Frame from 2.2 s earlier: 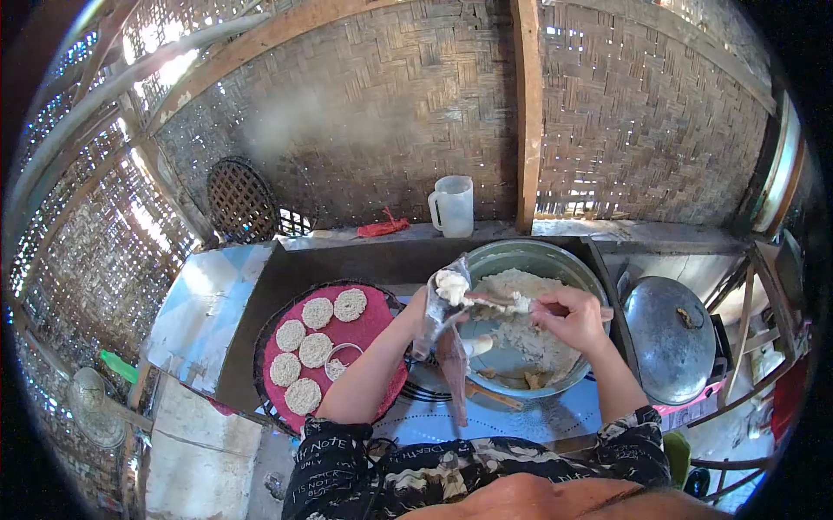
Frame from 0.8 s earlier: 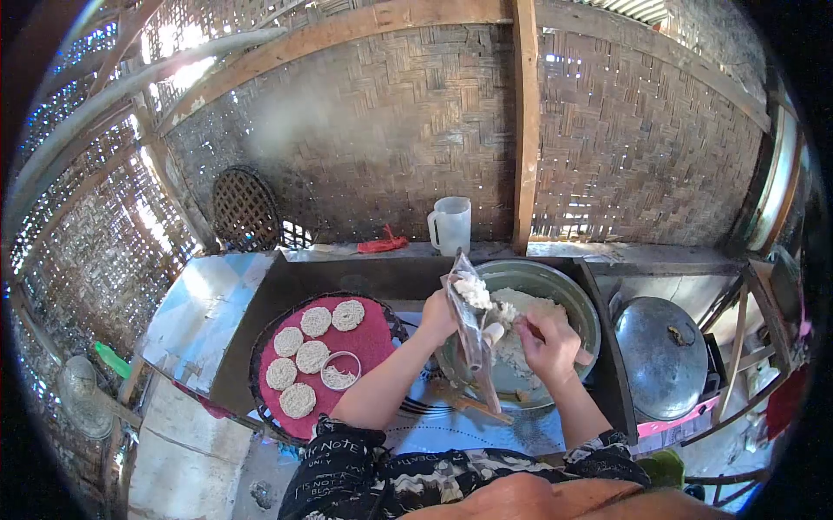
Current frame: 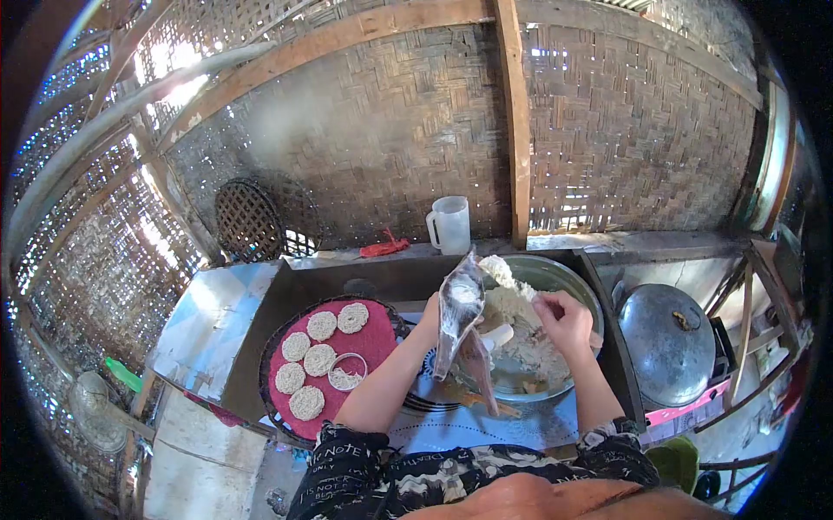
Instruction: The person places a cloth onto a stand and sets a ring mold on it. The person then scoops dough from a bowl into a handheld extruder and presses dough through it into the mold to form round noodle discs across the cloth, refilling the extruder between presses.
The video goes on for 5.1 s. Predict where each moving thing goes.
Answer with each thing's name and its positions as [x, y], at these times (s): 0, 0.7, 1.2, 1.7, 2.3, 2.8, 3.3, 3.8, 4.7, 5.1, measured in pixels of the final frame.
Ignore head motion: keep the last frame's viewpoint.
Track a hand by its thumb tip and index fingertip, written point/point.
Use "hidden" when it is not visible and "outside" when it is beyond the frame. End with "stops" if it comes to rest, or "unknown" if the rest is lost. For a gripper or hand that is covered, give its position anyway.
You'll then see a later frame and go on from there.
wooden extruder body with barrel: [461, 300] [410, 287] [366, 286] [369, 320] [289, 395] [307, 379] [295, 353] [318, 348] [328, 352] [321, 358]
wooden plunger with white piston: [479, 356] [442, 371] [444, 324] [401, 363] [340, 367] [279, 364] [328, 319] [324, 320] [330, 335] [323, 342]
wooden dough spatula: [534, 296] [492, 333] [504, 354] hidden hidden hidden hidden [492, 363] stops
left hand: [472, 300]/[473, 284] [407, 301]/[421, 303] [400, 289]/[400, 280] [376, 310]/[377, 284] [309, 407]/[293, 369] [322, 398]/[316, 378] [276, 357]/[281, 307] [243, 304]/[265, 292] [261, 318]/[281, 316] [251, 323]/[272, 320]
right hand: [536, 311]/[543, 303] [502, 344]/[503, 335] [515, 371]/[516, 366] [531, 343]/[537, 330] [347, 363]/[329, 344] [302, 415]/[277, 355] [356, 343]/[347, 361] [354, 319]/[363, 351] [358, 335]/[379, 353] [348, 346]/[367, 360]

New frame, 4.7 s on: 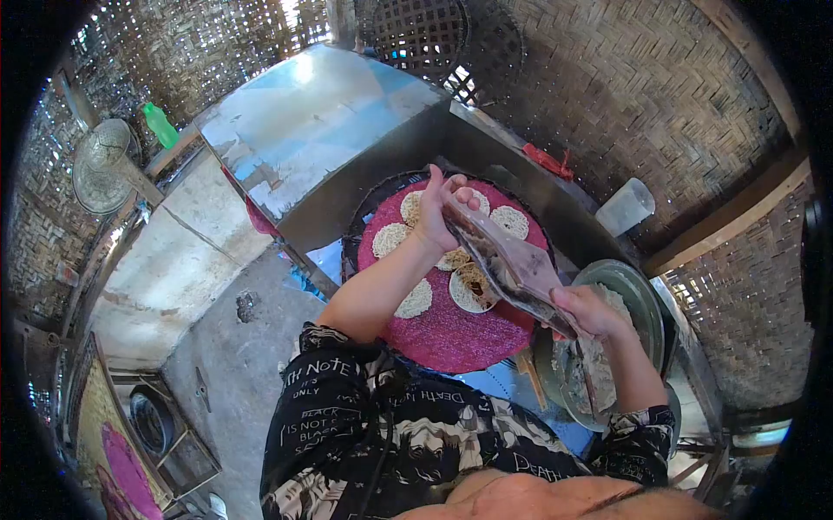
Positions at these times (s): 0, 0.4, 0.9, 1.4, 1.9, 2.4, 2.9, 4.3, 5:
wooden extruder body with barrel: [497, 276] [483, 275] [501, 236] [382, 276] [380, 262] [404, 261] [525, 240] [539, 253] [532, 261]
wooden plunger with white piston: [515, 260] [499, 260] [531, 225] [347, 236] [344, 232] [373, 229] [558, 236] [554, 244] [545, 253]
white ring mold: [472, 290] [472, 290] [472, 290] [476, 288] [520, 264] [516, 267] stops
left hand: [426, 165]/[457, 182] [405, 160]/[438, 176] [489, 239]/[501, 214] [386, 229]/[380, 228] [362, 221]/[372, 224] [408, 230]/[403, 225] [511, 185]/[529, 177] [482, 153]/[514, 162] [479, 159]/[505, 170]
right hand: [554, 292]/[543, 314] [532, 292]/[525, 310] [561, 280]/[539, 262] [503, 281]/[508, 282] [545, 266]/[550, 270] [543, 265]/[547, 267] [577, 273]/[533, 298] [581, 265]/[579, 293] [568, 276]/[568, 299]

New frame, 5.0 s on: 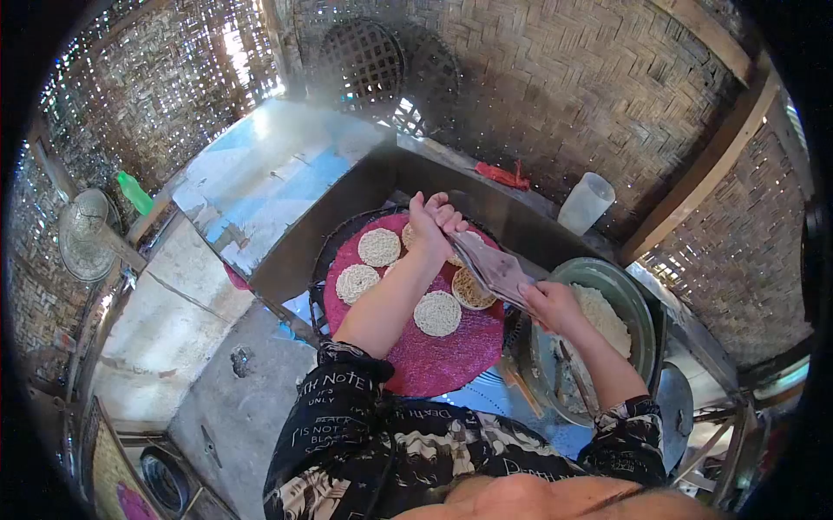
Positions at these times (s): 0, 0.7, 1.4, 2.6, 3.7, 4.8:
wooden extruder body with barrel: [484, 278] [479, 250] [294, 337] [450, 338] [583, 305] [557, 341]
wooden plunger with white piston: [496, 268] [497, 238] [263, 325] [459, 286] [646, 352] [553, 376]
wooden dough spatula: [573, 374] hidden hidden hidden [612, 400] [611, 374]
white ring mold: [472, 289] [472, 289] [475, 285] [414, 347] stops
left hand: [418, 191]/[444, 196] [491, 254]/[483, 236] [256, 293]/[273, 289] [461, 329]/[452, 312] [604, 331]/[615, 310] [558, 360]/[565, 329]
right hand: [522, 285]/[529, 307] [528, 265]/[512, 265] [500, 280]/[505, 279] [518, 340]/[551, 262] [619, 375]/[621, 361] [613, 379]/[611, 375]

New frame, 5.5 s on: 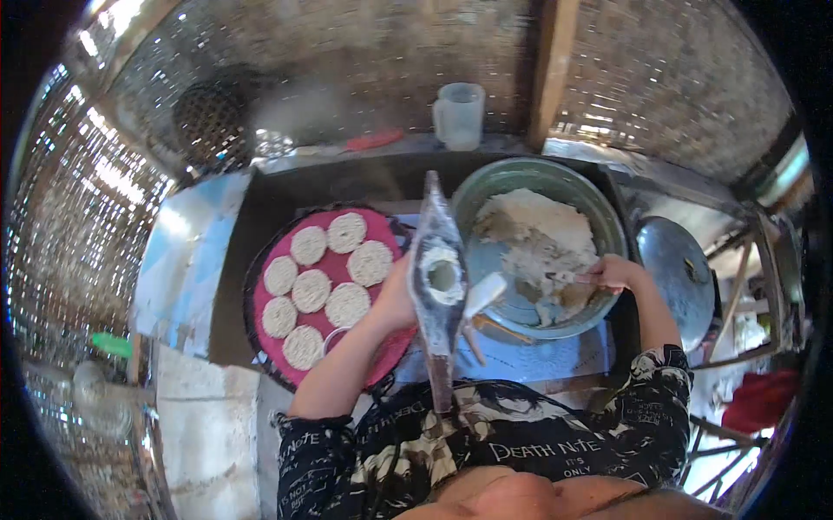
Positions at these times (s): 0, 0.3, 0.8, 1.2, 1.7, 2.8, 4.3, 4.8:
wooden extruder body with barrel: [440, 278] [477, 249] [500, 273] [506, 245] [503, 236] [497, 242] [468, 259] [483, 266]
wooden plunger with white piston: [466, 312] [450, 312] [458, 326] [478, 304] [484, 300] [479, 304] [447, 320] [449, 327]
wooden dough spatula: [583, 276] [603, 264] [598, 264] [584, 242] [620, 217] [629, 208] [584, 265] [587, 240]
left hand: [455, 296]/[443, 253] [479, 258]/[469, 239] [505, 280]/[506, 249] [505, 248]/[497, 231] [508, 236]/[503, 220] [504, 246]/[499, 233] [475, 266]/[470, 252] [491, 268]/[483, 253]
right hand: [589, 282]/[589, 280] [625, 281]/[612, 280] [625, 266]/[616, 273] [583, 259]/[575, 240] [638, 228]/[648, 217] [644, 222]/[653, 211] [607, 281]/[598, 269] [596, 255]/[588, 234]

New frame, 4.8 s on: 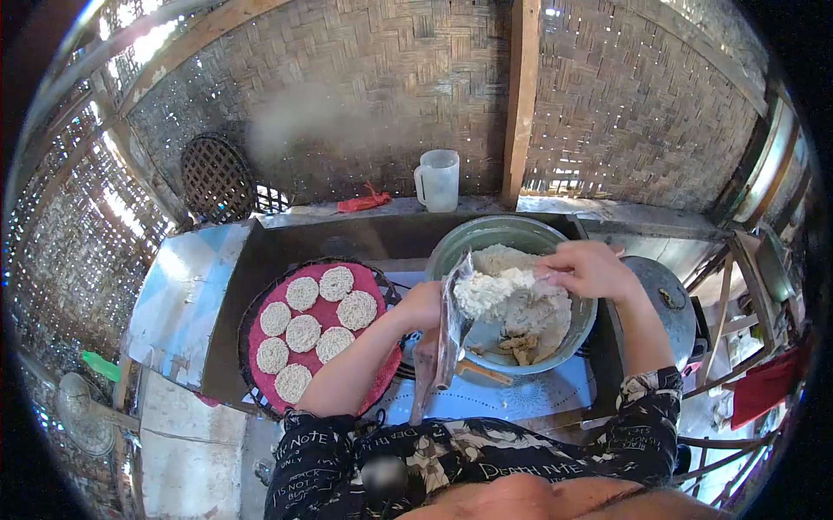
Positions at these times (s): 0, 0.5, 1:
wooden extruder body with barrel: [456, 307] [437, 284] [468, 287]
wooden plunger with white piston: [427, 361] [425, 345] [442, 349]
wooden dough spatula: [541, 273] [568, 248] [555, 274]
left hand: [462, 307]/[456, 296] [453, 283]/[453, 275] [468, 292]/[466, 275]
right hand: [550, 284]/[542, 268] [570, 265]/[571, 249] [546, 283]/[548, 274]

